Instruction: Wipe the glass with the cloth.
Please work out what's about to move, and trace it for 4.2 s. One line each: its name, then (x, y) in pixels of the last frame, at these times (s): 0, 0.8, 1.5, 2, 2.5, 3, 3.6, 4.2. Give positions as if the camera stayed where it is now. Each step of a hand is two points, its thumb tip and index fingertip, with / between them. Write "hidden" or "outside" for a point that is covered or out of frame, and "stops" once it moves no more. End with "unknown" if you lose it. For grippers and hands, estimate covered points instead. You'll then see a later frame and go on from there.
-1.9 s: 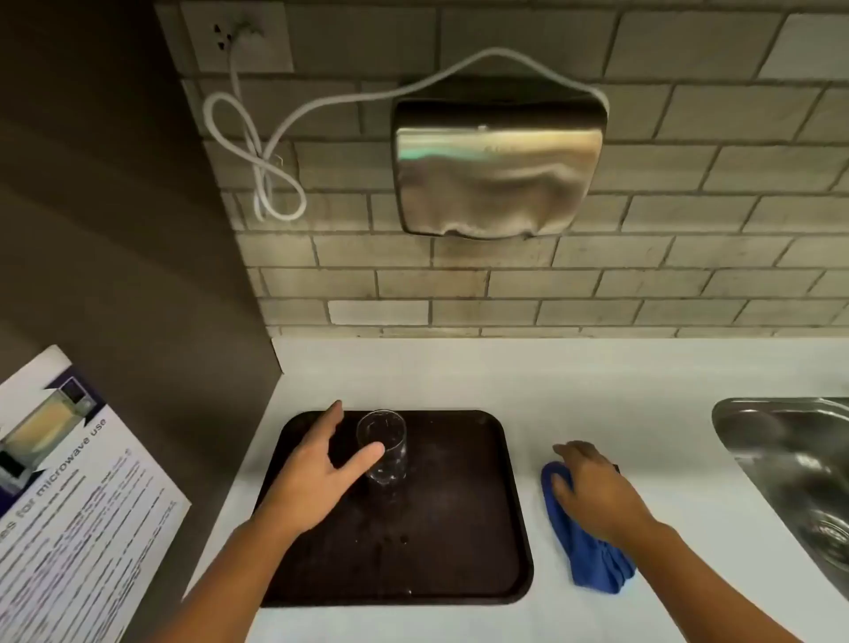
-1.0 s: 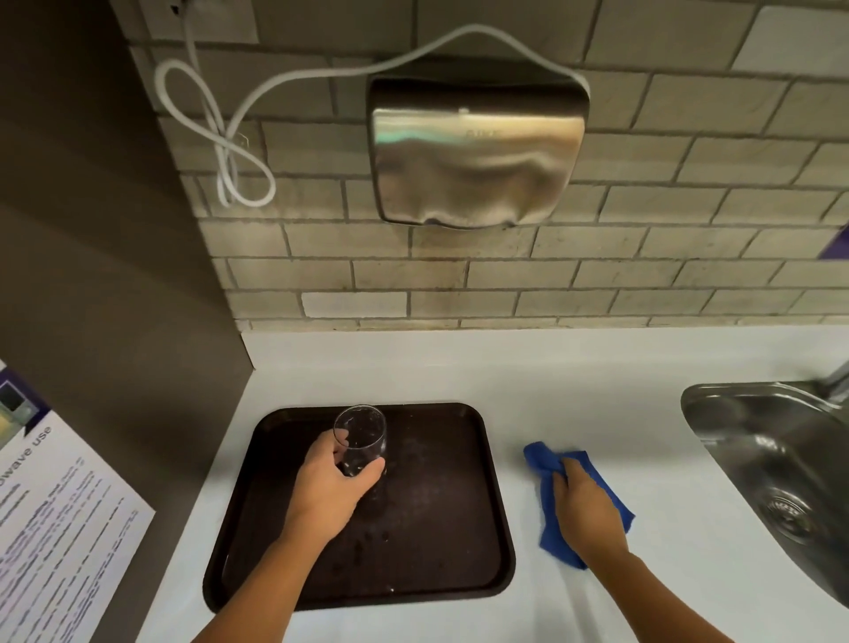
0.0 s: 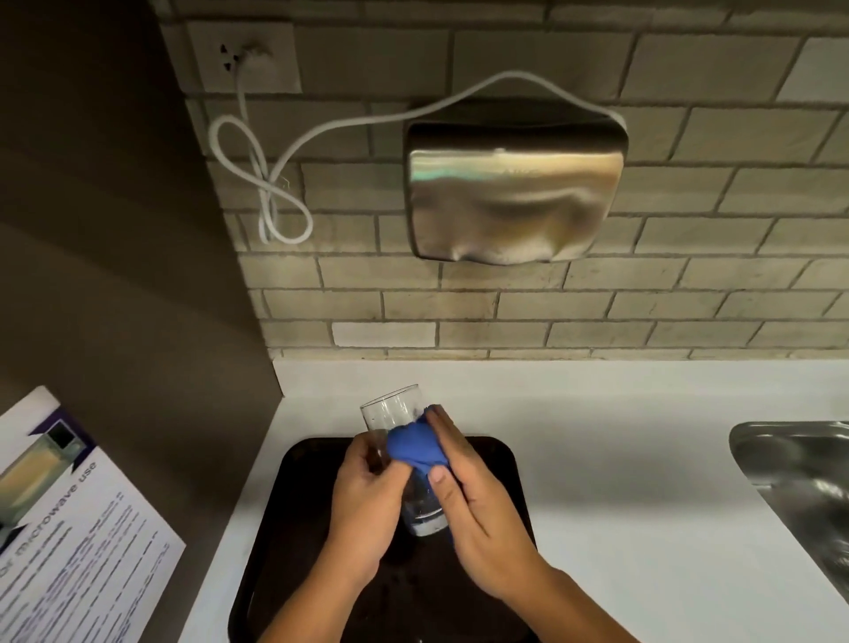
clear drinking glass: (407, 460) (413, 470) (416, 467) (428, 466) (414, 444) (419, 449) stops
blue cloth: (421, 448) (452, 487) (438, 458) (461, 472) (430, 443) (458, 491) (452, 471) (455, 473)
left hand: (415, 460)/(408, 441) (429, 446)/(401, 446) (439, 438)/(408, 452) (445, 437)/(419, 447) (402, 427)/(423, 439) (396, 418)/(435, 440) (415, 405)/(452, 425) (441, 427)/(414, 417)
right hand: (436, 465)/(432, 417) (450, 446)/(425, 426) (448, 439)/(440, 398) (463, 436)/(439, 414) (450, 452)/(436, 412) (461, 447)/(436, 427) (454, 444)/(433, 408) (457, 440)/(435, 408)

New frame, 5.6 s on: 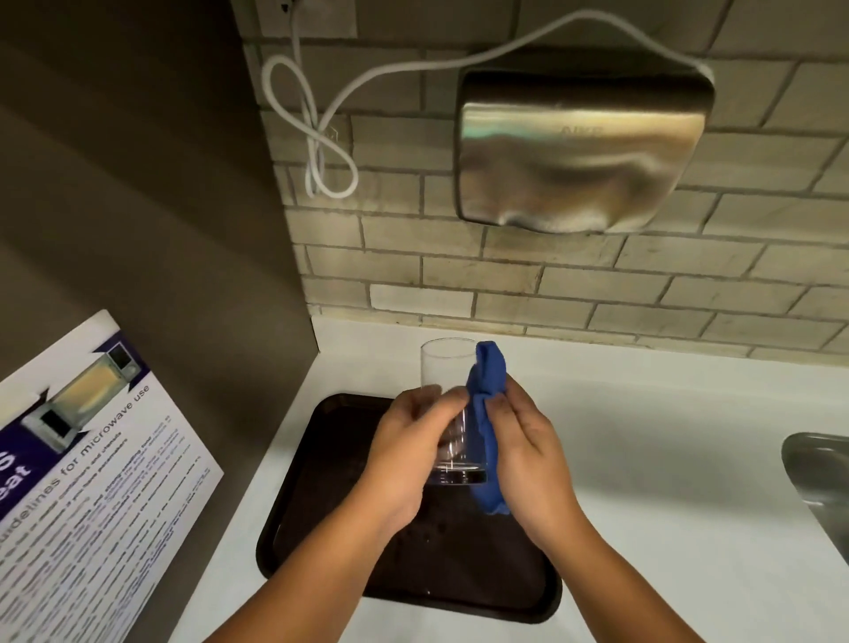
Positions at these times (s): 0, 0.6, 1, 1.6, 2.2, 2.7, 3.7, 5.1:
blue cloth: (486, 427) (464, 408) (469, 408) (453, 423) (463, 497) (472, 486) (480, 443) (470, 421)
left hand: (467, 392)/(454, 394) (457, 390)/(470, 390) (441, 393)/(472, 410) (422, 392)/(464, 412) (451, 400)/(457, 406) (475, 394)/(443, 377) (477, 396)/(446, 383) (450, 387)/(432, 376)
right hand: (495, 393)/(471, 369) (481, 423)/(480, 376) (490, 410)/(479, 370) (475, 426)/(460, 385) (490, 455)/(460, 441) (489, 434)/(456, 427) (480, 410)/(463, 392) (477, 389)/(464, 360)

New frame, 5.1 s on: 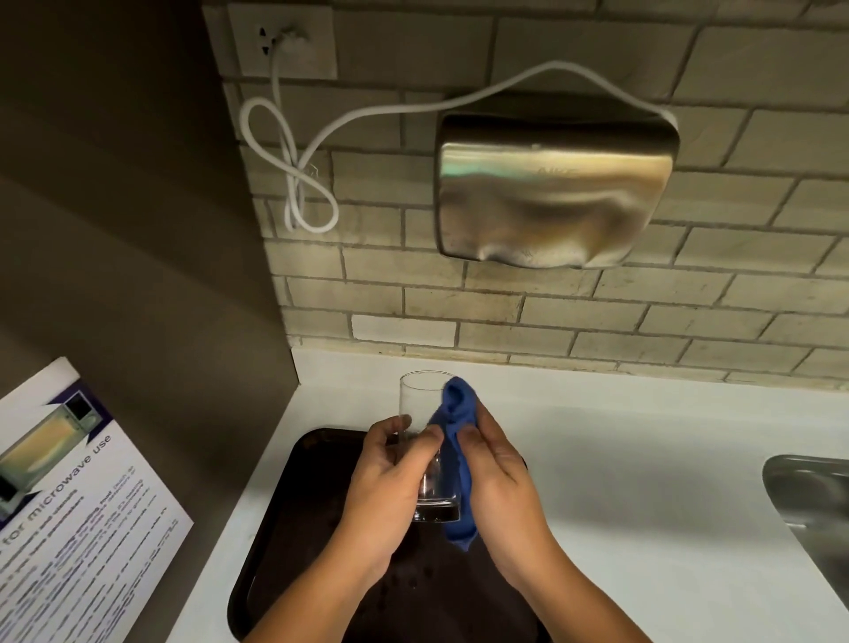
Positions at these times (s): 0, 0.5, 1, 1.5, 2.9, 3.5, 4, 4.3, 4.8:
clear drinking glass: (430, 447) (433, 455) (436, 458) (457, 461) (466, 457) (465, 473) (456, 450) (456, 444) (432, 456)
blue cloth: (455, 461) (458, 459) (449, 452) (475, 456) (478, 501) (488, 464) (477, 504) (464, 531) (472, 504)
left hand: (434, 427)/(416, 414) (441, 436)/(426, 430) (439, 441)/(459, 448) (462, 440)/(453, 444) (476, 435)/(460, 414) (457, 454)/(467, 442) (486, 456)/(458, 409) (485, 477)/(458, 413) (465, 453)/(423, 412)
right hand: (462, 428)/(447, 398) (463, 432)/(456, 402) (464, 471)/(461, 421) (492, 469)/(484, 425) (494, 467)/(457, 456) (506, 431)/(484, 408) (484, 462)/(459, 443) (485, 466)/(441, 459) (473, 471)/(460, 432)

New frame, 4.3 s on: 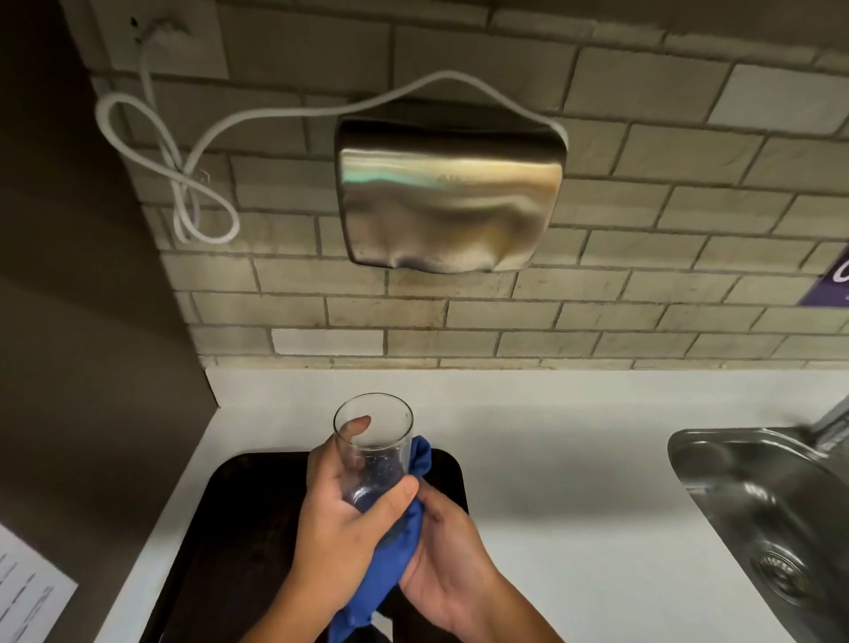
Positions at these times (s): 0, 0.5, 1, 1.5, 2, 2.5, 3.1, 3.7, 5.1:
clear drinking glass: (375, 457) (352, 473) (377, 476) (369, 473) (343, 464) (344, 476) (348, 471) (365, 479) (363, 483)
blue cloth: (391, 546) (394, 518) (407, 482) (402, 500) (412, 527) (376, 516) (383, 531) (396, 511) (393, 517)
left hand: (408, 488)/(377, 425) (384, 466)/(343, 428) (391, 471)/(372, 447) (365, 449)/(374, 454) (320, 440)/(366, 445) (323, 448)/(372, 451) (329, 433)/(377, 455) (370, 442)/(384, 448) (377, 447)/(361, 462)
right hand: (410, 475)/(366, 473) (396, 483)/(380, 445) (407, 439)/(387, 419) (404, 452)/(384, 444) (431, 494)/(407, 480) (390, 513)/(371, 460) (396, 495)/(377, 454) (405, 461)/(381, 431) (415, 474)/(396, 452)

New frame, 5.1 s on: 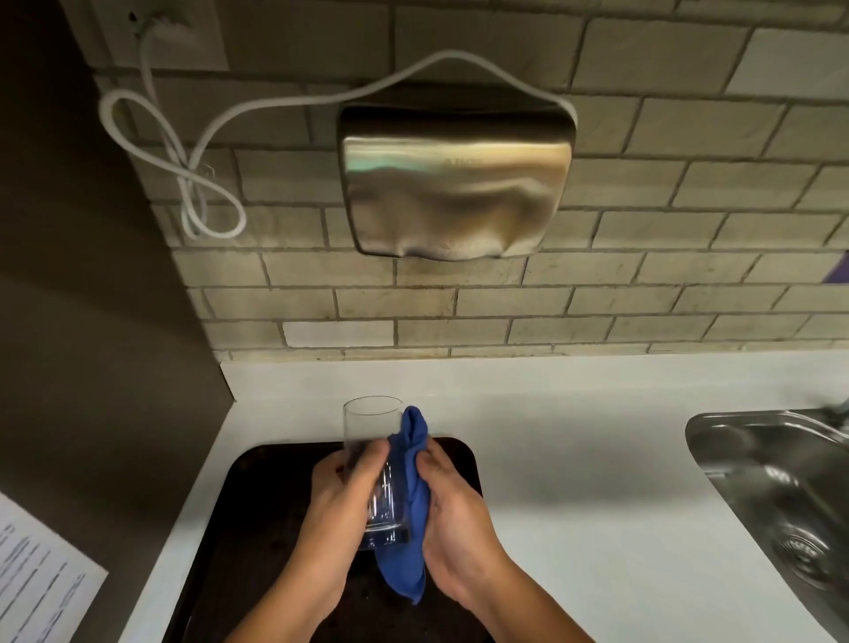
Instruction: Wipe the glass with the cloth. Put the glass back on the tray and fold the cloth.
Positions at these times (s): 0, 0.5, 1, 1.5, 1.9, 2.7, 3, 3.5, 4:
clear drinking glass: (377, 472) (382, 496) (391, 464) (334, 451) (317, 487) stops
blue cloth: (407, 505) (411, 514) (408, 530) (406, 558) (404, 558) (408, 534) (416, 528) (429, 509) (540, 550)
left hand: (390, 437)/(374, 451) (421, 486)/(391, 464) (414, 470)/(391, 428) (365, 467)/(333, 427) (345, 515)/(314, 470) (308, 533)/(316, 500) (382, 505)/(406, 502) (393, 488)/(379, 497) (476, 499)/(477, 510)
right hand: (428, 463)/(409, 441) (419, 462)/(391, 450) (426, 455)/(387, 457) (408, 492)/(395, 504) (399, 534)/(390, 513) (409, 527)/(398, 493) (427, 478)/(401, 476) (482, 489)/(467, 480) (579, 496)/(580, 509)

